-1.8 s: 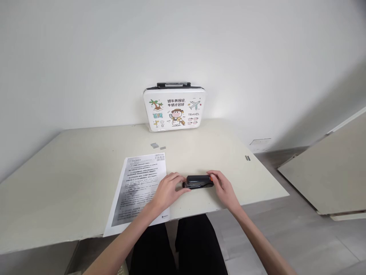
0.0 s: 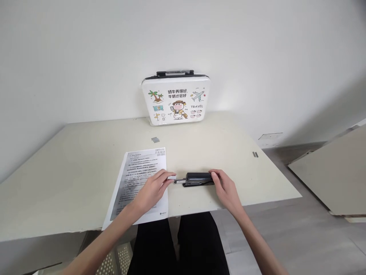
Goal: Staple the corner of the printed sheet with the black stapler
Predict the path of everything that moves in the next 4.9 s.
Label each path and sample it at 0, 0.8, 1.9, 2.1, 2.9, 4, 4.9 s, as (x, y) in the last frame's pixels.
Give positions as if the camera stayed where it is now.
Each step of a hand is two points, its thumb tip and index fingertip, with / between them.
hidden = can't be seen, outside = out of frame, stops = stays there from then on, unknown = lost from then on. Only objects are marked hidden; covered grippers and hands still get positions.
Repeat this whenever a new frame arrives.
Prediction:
printed paper sheet: (139, 185) (139, 185) (139, 185) (139, 185) (139, 188) (154, 225) (159, 233)
left hand: (171, 180)/(176, 177) (182, 182)/(184, 181) (192, 188)/(188, 183) (192, 189)/(188, 183) (146, 153)/(145, 150) (168, 182)/(165, 173) (169, 186)/(172, 180)
right hand: (214, 174)/(209, 174) (214, 174)/(209, 175) (207, 183)/(207, 178) (207, 184)/(207, 178) (204, 187)/(205, 181) stops

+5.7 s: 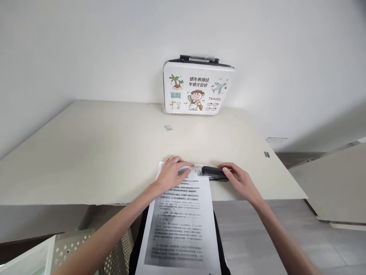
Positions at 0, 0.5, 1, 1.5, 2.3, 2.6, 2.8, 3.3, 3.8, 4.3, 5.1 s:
black stapler with orange button: (215, 173) (208, 173) (205, 173) (204, 173) (204, 172) (204, 172) (204, 171) (202, 172) (217, 172) (206, 173) (215, 172)
printed paper sheet: (181, 215) (181, 213) (180, 212) (180, 212) (181, 210) (181, 209) (181, 210) (180, 210) (181, 205) (177, 210) (161, 197)
left hand: (189, 169)/(193, 167) (191, 169)/(195, 167) (192, 169)/(197, 168) (192, 169)/(196, 168) (190, 169)/(195, 167) (190, 169)/(195, 167) (189, 169)/(194, 167) (189, 169)/(194, 167) (189, 168)/(194, 167) (183, 168)/(189, 166) (170, 157)/(173, 151)
right hand: (224, 168)/(220, 168) (204, 158)/(197, 158) (201, 160)/(196, 161) (200, 160)/(196, 163) (201, 159)/(196, 161) (201, 159)/(196, 161) (201, 159)/(196, 161) (200, 160)/(196, 161) (196, 163)/(193, 156) (205, 166)/(199, 167) (222, 178)/(222, 170)

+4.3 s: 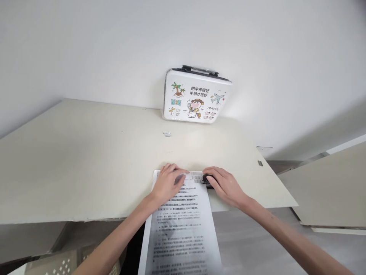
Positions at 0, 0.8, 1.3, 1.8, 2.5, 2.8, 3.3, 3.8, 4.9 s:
black stapler with orange button: (209, 181) (217, 180) (216, 178) (204, 158) (205, 157) (211, 162) (236, 171) (246, 164) (244, 162)
printed paper sheet: (181, 223) (163, 208) (152, 203) (150, 199) (152, 206) (147, 207) (172, 200) (209, 169) (238, 156)
left hand: (185, 175)/(191, 173) (172, 164)/(174, 158) (161, 162)/(160, 157) (156, 161)/(156, 158) (152, 174)/(151, 163) (120, 197)/(127, 176) (147, 206)/(156, 185) (198, 176)/(195, 158) (203, 167)/(202, 154)
right hand: (209, 174)/(202, 175) (225, 186)/(223, 178) (225, 183)/(222, 176) (210, 162)/(211, 158) (212, 163)/(212, 158) (216, 169)/(217, 167) (241, 176)/(241, 175) (256, 171)/(250, 170) (251, 170)/(249, 168)

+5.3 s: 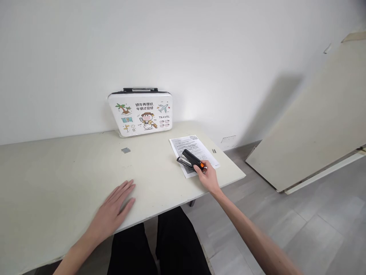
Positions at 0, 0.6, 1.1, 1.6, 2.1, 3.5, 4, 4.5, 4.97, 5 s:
black stapler with orange button: (192, 161) (174, 169) (157, 186) stops
left hand: (134, 202)/(136, 184) (134, 203)/(135, 186) (133, 202)/(134, 187) (134, 203)/(135, 188) (133, 203)/(135, 189) (134, 201)/(136, 190) (146, 191)/(145, 192) (144, 192)/(144, 191) stops
right hand: (195, 165)/(198, 164) (180, 173)/(182, 170) (164, 189)/(165, 184) (165, 186)/(165, 177) (172, 178)/(167, 177) (168, 180)/(165, 182) (167, 180)/(165, 182) (167, 181)/(165, 182) (170, 179)/(166, 180) (170, 179)/(166, 181)

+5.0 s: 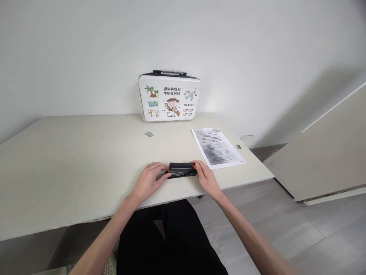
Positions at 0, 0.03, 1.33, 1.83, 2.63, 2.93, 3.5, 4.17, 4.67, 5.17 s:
black stapler with orange button: (182, 170) (182, 170) (181, 169) (167, 163) (168, 163) (173, 159) (166, 155) (159, 132) stops
small strip of staples: hidden hidden hidden hidden (152, 158) (140, 162) (145, 166) (131, 163) (154, 158) (182, 160)
left hand: (170, 174)/(169, 173) (170, 174)/(169, 173) (148, 166)/(151, 163) (149, 153)/(154, 151) (148, 153)/(153, 150) (141, 155)/(147, 153) (155, 162)/(154, 152) (137, 158)/(139, 156) (150, 152)/(159, 151) (179, 149)/(186, 151)
right hand: (197, 164)/(190, 165) (197, 164)/(190, 165) (182, 172)/(185, 168) (180, 165)/(163, 165) (176, 168)/(163, 171) (180, 162)/(173, 158) (166, 159)/(169, 152) (159, 135)/(162, 129) (158, 167)/(153, 155) (181, 162)/(175, 157)

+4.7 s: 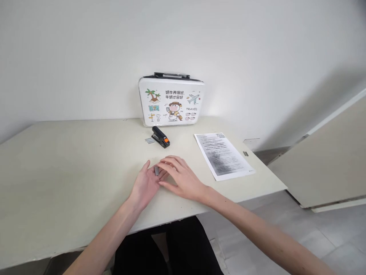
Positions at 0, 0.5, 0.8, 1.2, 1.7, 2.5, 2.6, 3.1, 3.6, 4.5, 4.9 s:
printed paper sheet: (222, 154) (222, 154) (222, 154) (222, 154) (222, 154) (221, 155) (221, 154) (215, 166) (184, 190) (135, 198) (129, 199)
small strip of staples: (157, 170) (186, 173) (215, 167) (251, 159) (253, 158) (251, 162) stops
left hand: (152, 162)/(162, 162) (184, 159)/(193, 162) (189, 160)/(198, 165) (158, 173)/(160, 170) (146, 188)/(148, 184) (143, 191)/(146, 189) (142, 192)/(146, 189) (142, 194)/(147, 192) (144, 196)/(148, 194) (117, 198)/(115, 183) (114, 197)/(114, 182)
right hand: (161, 181)/(156, 167) (188, 176)/(181, 170) (199, 173)/(191, 166) (250, 160)/(249, 154) (252, 160)/(255, 155) (233, 171)/(228, 161) (231, 172)/(225, 163) (225, 189)/(218, 177) (192, 223)/(186, 203) (183, 193)/(179, 194) (188, 190)/(184, 194)

